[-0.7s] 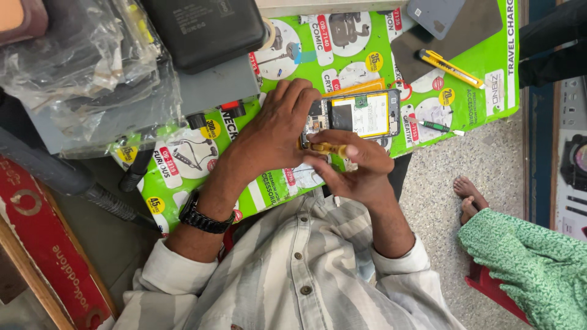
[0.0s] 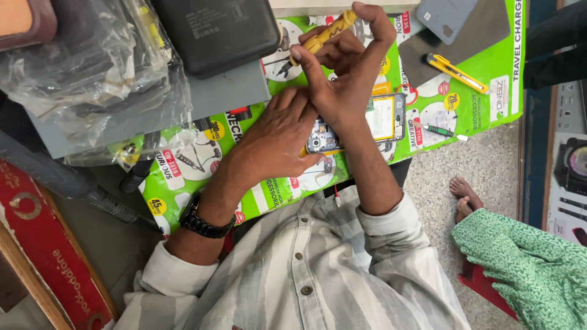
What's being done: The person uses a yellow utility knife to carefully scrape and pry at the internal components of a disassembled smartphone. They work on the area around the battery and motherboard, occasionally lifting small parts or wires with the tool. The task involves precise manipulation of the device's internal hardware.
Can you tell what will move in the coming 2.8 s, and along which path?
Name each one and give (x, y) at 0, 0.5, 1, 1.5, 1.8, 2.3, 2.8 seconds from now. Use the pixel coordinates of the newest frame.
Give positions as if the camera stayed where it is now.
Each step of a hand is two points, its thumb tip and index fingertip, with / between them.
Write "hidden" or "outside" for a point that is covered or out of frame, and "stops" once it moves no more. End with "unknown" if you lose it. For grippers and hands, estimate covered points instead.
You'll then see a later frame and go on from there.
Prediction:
yellow precision screwdriver: (319, 40) (319, 35) (386, 41) (380, 51) (384, 51) (370, 54) (413, 66)
left hand: (318, 159)/(315, 106) (319, 160)/(318, 102) (318, 104)/(313, 71) (317, 90)/(318, 89) (314, 90)/(322, 79) (309, 91)/(316, 71) (302, 96)/(317, 79)
right hand: (296, 51)/(354, 16) (300, 45)/(362, 11) (365, 44)/(438, 16) (364, 54)/(434, 26) (369, 54)/(437, 31) (353, 60)/(420, 35) (392, 69)/(458, 57)

